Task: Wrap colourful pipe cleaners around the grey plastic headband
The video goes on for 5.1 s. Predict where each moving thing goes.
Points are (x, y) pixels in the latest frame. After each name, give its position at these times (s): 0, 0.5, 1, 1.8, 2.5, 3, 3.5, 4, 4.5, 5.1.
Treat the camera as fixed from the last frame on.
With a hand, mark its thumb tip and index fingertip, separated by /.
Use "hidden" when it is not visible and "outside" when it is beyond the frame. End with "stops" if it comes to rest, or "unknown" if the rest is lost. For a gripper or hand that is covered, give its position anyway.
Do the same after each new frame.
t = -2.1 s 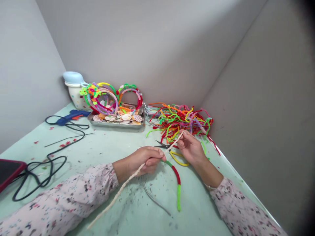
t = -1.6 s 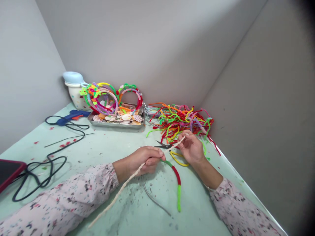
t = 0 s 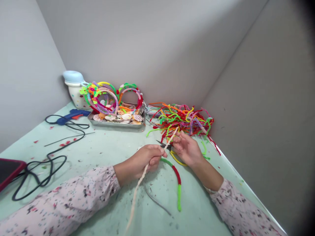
cream pipe cleaner: (146, 168) (147, 170) (163, 156) (150, 181) (158, 154) (165, 147) (166, 147) (168, 145) (174, 139) (186, 134)
left hand: (166, 153)/(167, 156) (166, 154)/(167, 159) (166, 156)/(163, 161) (167, 158)/(164, 163) (164, 149)/(167, 154) stops
right hand: (180, 133)/(176, 133) (177, 134)/(176, 138) (175, 135)/(179, 144) (184, 132)/(187, 138) (171, 138)/(169, 141) (171, 140)/(166, 143) (168, 143)/(167, 149) (172, 140)/(170, 145) (177, 136)/(176, 141) (183, 133)/(182, 138)

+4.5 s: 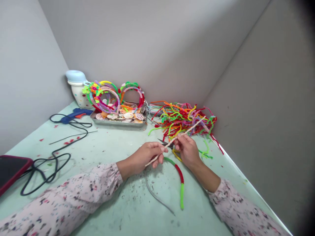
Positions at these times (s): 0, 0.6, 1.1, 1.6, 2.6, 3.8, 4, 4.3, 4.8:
cream pipe cleaner: (176, 138) (187, 133) (189, 129) (193, 126) (191, 123) (185, 130) (185, 131) (185, 129) (187, 126)
left hand: (166, 149)/(167, 153) (166, 149)/(166, 153) (163, 147)/(164, 150) (164, 145)/(165, 150) (163, 146)/(163, 152) (162, 142)/(161, 151) (156, 137)/(155, 142) (156, 138)/(156, 135) (162, 146)/(161, 152)
right hand: (178, 134)/(177, 140) (185, 131)/(183, 136) (186, 131)/(181, 134) (174, 138)/(171, 140) (174, 136)/(170, 139) (175, 136)/(173, 140) (176, 135)/(174, 139) (174, 136)/(172, 141) (171, 139)/(168, 142)

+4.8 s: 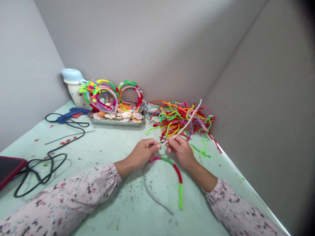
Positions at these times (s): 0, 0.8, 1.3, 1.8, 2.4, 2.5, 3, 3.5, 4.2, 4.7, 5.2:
cream pipe cleaner: (186, 126) (192, 126) (174, 131) (183, 128) (185, 129) (190, 125) (189, 127) (198, 134) (203, 143) (208, 162) (207, 176)
partly wrapped grey headband: (159, 158) (159, 158) (159, 158) (160, 156) (163, 150) (163, 150) (162, 150) (162, 150) (162, 149) (161, 147) (160, 146)
left hand: (161, 146)/(160, 151) (162, 144)/(161, 152) (151, 134)/(152, 142) (155, 157)/(153, 159) (159, 151)/(159, 148) (159, 151)/(159, 148) (159, 151)/(161, 149) (161, 146)/(159, 152) (161, 148)/(159, 150) (163, 145)/(160, 154) (162, 146)/(161, 150)
right hand: (170, 139)/(166, 141) (169, 139)/(166, 142) (163, 149)/(162, 152) (172, 138)/(170, 141) (168, 142)/(166, 144) (168, 143)/(165, 144) (163, 148)/(164, 145) (165, 147)/(166, 145) (163, 151)/(162, 149) (165, 148)/(164, 147) (163, 151)/(162, 147)

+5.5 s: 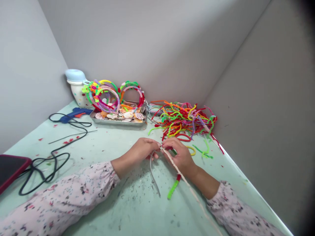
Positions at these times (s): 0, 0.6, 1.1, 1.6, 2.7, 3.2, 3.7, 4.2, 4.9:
cream pipe cleaner: (191, 189) (193, 188) (201, 178) (202, 183) (233, 146) (222, 126) (214, 123) (193, 126) (183, 123)
partly wrapped grey headband: (161, 145) (161, 143) (162, 143) (161, 143) (163, 142) (165, 143) (167, 144) (170, 149) (169, 150)
left hand: (163, 145)/(163, 149) (162, 145)/(163, 147) (161, 145)/(164, 144) (162, 144)/(163, 145) (161, 144)/(166, 145) (163, 147)/(166, 145) (163, 146)/(168, 145) (164, 146)/(169, 147) (162, 148)/(166, 152)
right hand: (164, 151)/(163, 148) (165, 151)/(164, 149) (165, 151)/(164, 148) (166, 152)/(164, 149) (168, 146)/(166, 145) (169, 144)/(167, 143) (170, 143)/(168, 143) (171, 142)/(170, 144) (168, 144)/(168, 147)

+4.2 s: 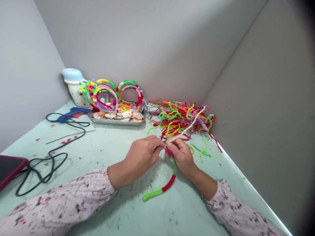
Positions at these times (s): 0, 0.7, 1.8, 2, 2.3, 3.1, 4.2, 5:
cream pipe cleaner: (190, 127) (180, 124) (180, 124) (182, 123) (184, 128) (179, 175) (177, 170) (165, 153)
partly wrapped grey headband: (167, 149) (166, 151) (161, 144) (161, 144) (161, 144) (161, 144) (161, 145) (140, 126)
left hand: (161, 147)/(166, 148) (159, 149)/(162, 152) (154, 144)/(159, 143) (157, 145)/(160, 144) (157, 145)/(160, 146) (158, 146)/(158, 146) (158, 146)/(158, 147) (137, 130)/(135, 130)
right hand: (168, 143)/(167, 144) (165, 145)/(165, 147) (165, 144)/(163, 145) stops

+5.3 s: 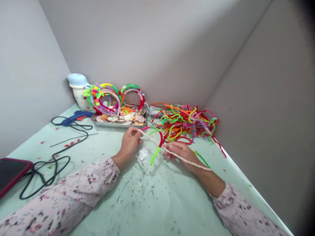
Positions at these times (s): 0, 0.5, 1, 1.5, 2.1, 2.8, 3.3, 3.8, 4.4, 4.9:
cream pipe cleaner: (174, 155) (168, 191) (166, 191) (166, 191) (147, 158) (136, 154) (132, 159) (136, 149) (135, 145) (135, 145)
partly wrapped grey headband: (145, 128) (163, 145) (164, 147) (164, 146) (164, 146) (166, 147) (163, 150) (162, 153) stops
left hand: (142, 133)/(141, 132) (158, 145)/(160, 146) (160, 147)/(161, 147) (161, 146)/(160, 148) (154, 135)/(161, 145) (164, 154)/(162, 146) (162, 150)/(158, 152) (159, 149)/(158, 154) stops
right hand: (169, 146)/(163, 149) (168, 147)/(163, 142) (166, 149)/(163, 146) (166, 150)/(162, 148) (168, 149)/(164, 146) (168, 151)/(163, 148) (165, 154)/(162, 151) (164, 156)/(161, 153) (164, 157)/(159, 155) (164, 155)/(160, 151)

